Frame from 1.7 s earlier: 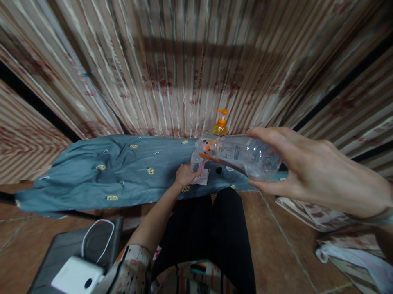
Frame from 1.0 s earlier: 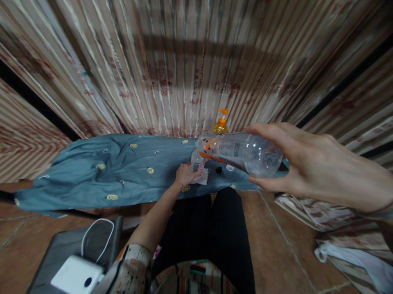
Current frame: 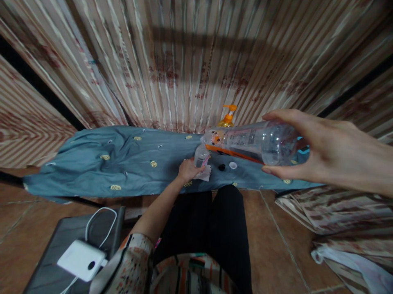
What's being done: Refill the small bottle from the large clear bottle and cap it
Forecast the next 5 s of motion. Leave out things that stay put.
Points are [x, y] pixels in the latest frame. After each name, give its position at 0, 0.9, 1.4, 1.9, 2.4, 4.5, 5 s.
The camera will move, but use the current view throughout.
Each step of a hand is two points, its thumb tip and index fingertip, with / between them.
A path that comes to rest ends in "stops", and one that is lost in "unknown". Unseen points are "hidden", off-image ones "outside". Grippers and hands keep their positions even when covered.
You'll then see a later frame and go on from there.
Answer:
large clear plastic bottle: [251, 142] [248, 139] [247, 137] [248, 137] [247, 137] [213, 179] [182, 180]
left hand: [205, 167]/[197, 163] [205, 167]/[197, 163] [205, 167]/[197, 163] [205, 167]/[197, 163] [205, 167]/[197, 162] [188, 172]/[188, 168] [186, 194]/[181, 184]
right hand: [268, 166]/[263, 117] [263, 163]/[255, 113] [261, 160]/[252, 111] [261, 160]/[251, 110] [259, 159]/[251, 112] [238, 199]/[223, 192] [209, 191]/[193, 192]

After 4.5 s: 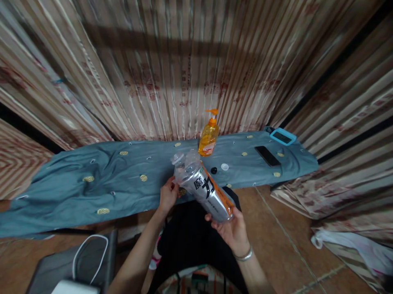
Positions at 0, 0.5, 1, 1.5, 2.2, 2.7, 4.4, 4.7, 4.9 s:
large clear plastic bottle: [204, 188] [173, 193] [162, 191] [147, 169] [148, 166] [148, 167] stops
white bottle cap: [225, 167] [225, 167] [225, 167] [225, 167] [224, 166] [168, 149] hidden hidden hidden
left hand: [180, 182]/[180, 178] [178, 208]/[173, 197] [173, 203]/[167, 198] [160, 179]/[148, 174] [161, 177]/[146, 171] stops
right hand: [231, 206]/[216, 200] [202, 201]/[187, 203] [189, 202]/[181, 201] [212, 177]/[214, 172] [221, 166]/[224, 162] [167, 157]/[166, 144] unknown

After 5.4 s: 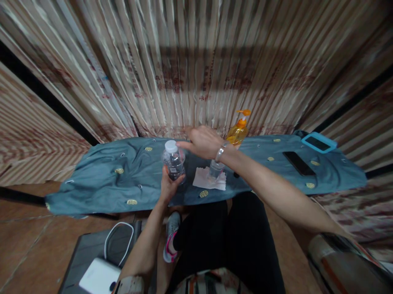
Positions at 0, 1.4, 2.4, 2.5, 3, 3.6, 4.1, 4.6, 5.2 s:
black bottle cap: [236, 175] [239, 156] [221, 151] stops
left hand: [184, 174]/[171, 163] [225, 183]/[205, 160] [219, 177]/[215, 164] stops
right hand: [177, 144]/[185, 135] [232, 161]/[233, 157] [218, 158]/[219, 152] stops

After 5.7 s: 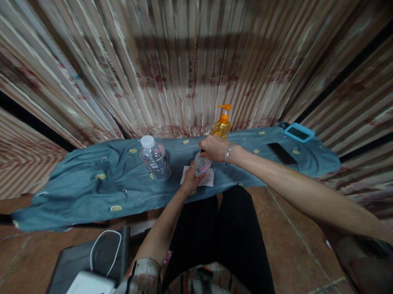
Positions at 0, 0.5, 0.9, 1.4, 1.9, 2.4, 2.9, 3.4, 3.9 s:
white paper tissue: [201, 178] [201, 178] [201, 178] [200, 179] [208, 177] [228, 161] [203, 154] [201, 157] [199, 155]
right hand: [200, 156]/[200, 149] [198, 156]/[199, 148] [212, 160]/[214, 152] [204, 179]/[206, 173] [217, 174]/[219, 170] [234, 154]/[231, 152] [200, 162]/[202, 153] [195, 153]/[194, 150] [191, 152]/[194, 148]

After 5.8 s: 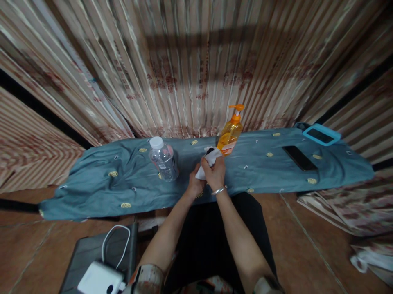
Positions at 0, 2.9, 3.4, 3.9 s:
small clear bottle with pink label: [205, 167] [209, 163] stops
white paper tissue: [208, 162] hidden [220, 173] hidden

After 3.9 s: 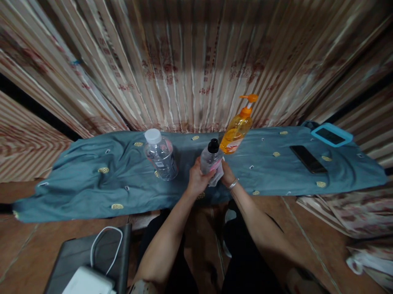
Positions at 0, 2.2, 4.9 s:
black bottle cap: [213, 145] [214, 154] [217, 149]
left hand: [216, 170]/[208, 158] [220, 179]/[207, 159] [215, 175]/[211, 156]

